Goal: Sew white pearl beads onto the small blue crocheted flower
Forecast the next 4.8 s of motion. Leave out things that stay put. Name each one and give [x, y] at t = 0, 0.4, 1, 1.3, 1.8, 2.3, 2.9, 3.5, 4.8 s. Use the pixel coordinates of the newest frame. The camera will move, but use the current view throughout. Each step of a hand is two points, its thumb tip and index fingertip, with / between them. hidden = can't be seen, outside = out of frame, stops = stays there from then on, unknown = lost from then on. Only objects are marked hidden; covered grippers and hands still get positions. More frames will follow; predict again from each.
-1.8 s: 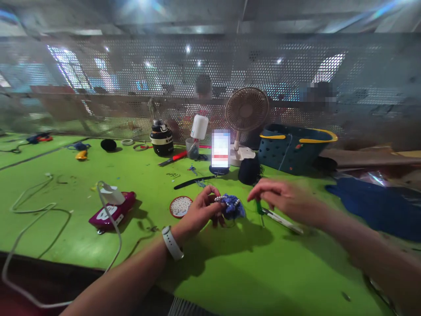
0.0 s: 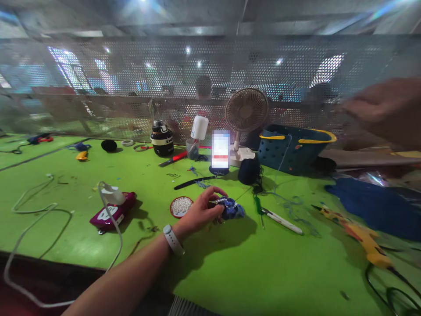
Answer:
blue crocheted flower with pearls: [228, 208] [235, 214] [235, 209] [232, 201] stops
sewing needle with dark thread: hidden hidden [242, 194] [242, 198] [240, 204] [240, 206] [241, 208] [237, 206] [238, 205]
left hand: [226, 205]/[225, 198] [229, 214]/[229, 202] [227, 211]/[231, 208] [224, 208]/[227, 209] [223, 205]/[231, 202] [222, 205]/[228, 202] [223, 206]/[228, 206] [224, 203]/[223, 196] [225, 203]/[223, 198]
right hand: [366, 110]/[368, 125] [261, 206]/[253, 195] [246, 195]/[241, 198] [256, 189]/[249, 180] [245, 206]/[237, 207] [245, 211]/[236, 214] [245, 212]/[243, 224] [239, 209]/[235, 215] [238, 206]/[235, 214]

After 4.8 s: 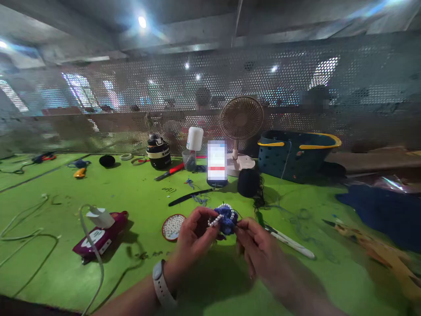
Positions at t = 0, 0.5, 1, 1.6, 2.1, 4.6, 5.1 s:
blue crocheted flower with pearls: [225, 219] [225, 219] [229, 226] [225, 232] [224, 229] [217, 236] [221, 226]
sewing needle with dark thread: [235, 226] [235, 224] [229, 221] [222, 218] [258, 195] hidden hidden
left hand: [219, 224]/[217, 218] [220, 226]/[218, 220] [222, 234]/[227, 229] [225, 239]/[224, 214] [226, 233]/[226, 215] [222, 240]/[224, 223] [226, 232]/[222, 217]
right hand: [234, 228]/[232, 236] [232, 228]/[235, 230] [237, 230]/[233, 216] [231, 220]/[228, 223] [256, 193]/[255, 202] unknown

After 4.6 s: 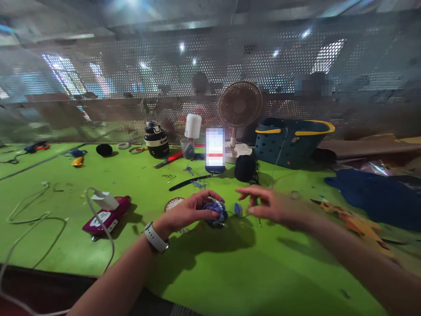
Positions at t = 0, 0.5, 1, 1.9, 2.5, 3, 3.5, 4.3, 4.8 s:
blue crocheted flower with pearls: [216, 213] [219, 205] [219, 202] [221, 202] [221, 205] [220, 209] [209, 202] [209, 198] [212, 199]
left hand: [220, 216]/[222, 202] [224, 209]/[220, 197] [220, 198]/[217, 199] [223, 204]/[220, 188] [221, 201]/[223, 196] [222, 212]/[223, 190] [218, 212]/[217, 185] [215, 202]/[215, 185] [213, 195]/[213, 189]

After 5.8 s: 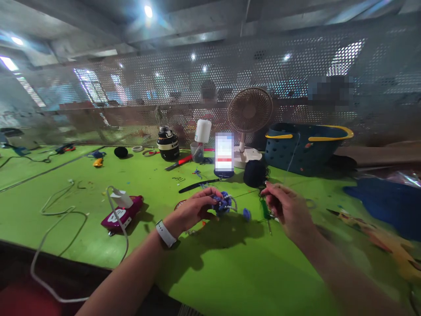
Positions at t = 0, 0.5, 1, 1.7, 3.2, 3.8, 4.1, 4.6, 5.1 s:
blue crocheted flower with pearls: [222, 203] [225, 202] [232, 208] [232, 201] [229, 202] [230, 201] [230, 201] [229, 201] [230, 205]
sewing needle with dark thread: [265, 184] [255, 192] [241, 205] [251, 199] [237, 211] [234, 209] [235, 209] [237, 208] [236, 206]
left hand: [219, 201]/[220, 197] [226, 206]/[219, 197] [232, 209]/[225, 204] [232, 205]/[220, 201] [231, 205]/[226, 197] [229, 202]/[226, 198] [227, 200]/[225, 198] [226, 199]/[223, 199] [229, 201]/[227, 203]
right hand: [264, 184]/[264, 194] [256, 193]/[256, 203] [239, 208]/[240, 215] [258, 201]/[257, 176] [235, 213]/[233, 217] [233, 211]/[230, 215] [232, 212]/[230, 215] [234, 208]/[235, 216] [237, 202]/[242, 208]

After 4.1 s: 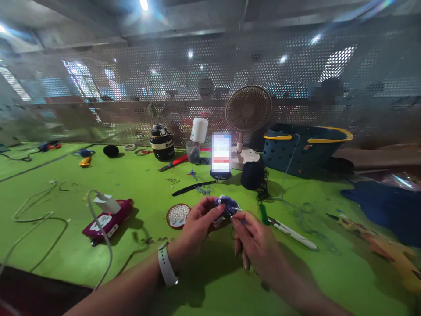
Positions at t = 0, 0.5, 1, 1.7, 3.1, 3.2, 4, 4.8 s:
blue crocheted flower with pearls: [228, 207] [227, 207] [228, 211] [222, 203] [226, 214] [228, 219] [228, 218] [217, 198]
sewing needle with dark thread: [232, 216] [235, 214] [234, 212] [234, 209] [244, 205] [240, 208] [239, 212] [227, 240]
left hand: [224, 206]/[222, 203] [223, 205]/[220, 204] [226, 207]/[224, 209] [225, 206]/[222, 197] [231, 222]/[234, 207] [233, 229]/[239, 214] [235, 228]/[237, 220] [216, 199]/[213, 193]
right hand: [230, 220]/[227, 222] [231, 215]/[232, 222] [235, 209]/[240, 214] [237, 210]/[237, 214] [250, 205]/[245, 210] [245, 205]/[242, 211] [238, 211]/[243, 221] [222, 249]/[229, 259]

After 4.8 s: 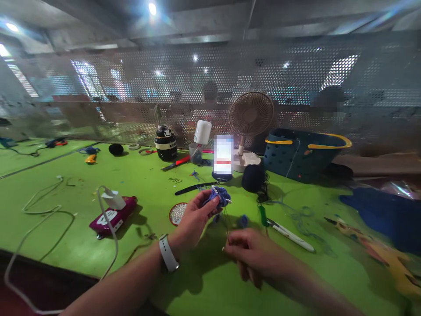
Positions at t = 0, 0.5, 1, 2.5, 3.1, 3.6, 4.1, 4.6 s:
blue crocheted flower with pearls: [219, 197] [220, 195] [229, 206] [225, 204] [226, 201] [238, 196] [258, 185] [246, 197]
sewing needle with dark thread: [227, 239] [240, 212] [233, 217] [281, 180] hidden hidden hidden hidden
left hand: [218, 198]/[214, 193] [225, 206]/[218, 191] [230, 215]/[228, 201] [224, 212]/[224, 201] [226, 210]/[223, 194] [221, 199]/[225, 194] [205, 209]/[211, 221] [216, 175]/[216, 159]
right hand: [222, 246]/[228, 257] [239, 215]/[241, 222] [232, 220]/[236, 235] [279, 178]/[276, 189] [241, 210]/[235, 205] [240, 192]/[240, 194] [263, 182]/[263, 185] [253, 191]/[254, 192]

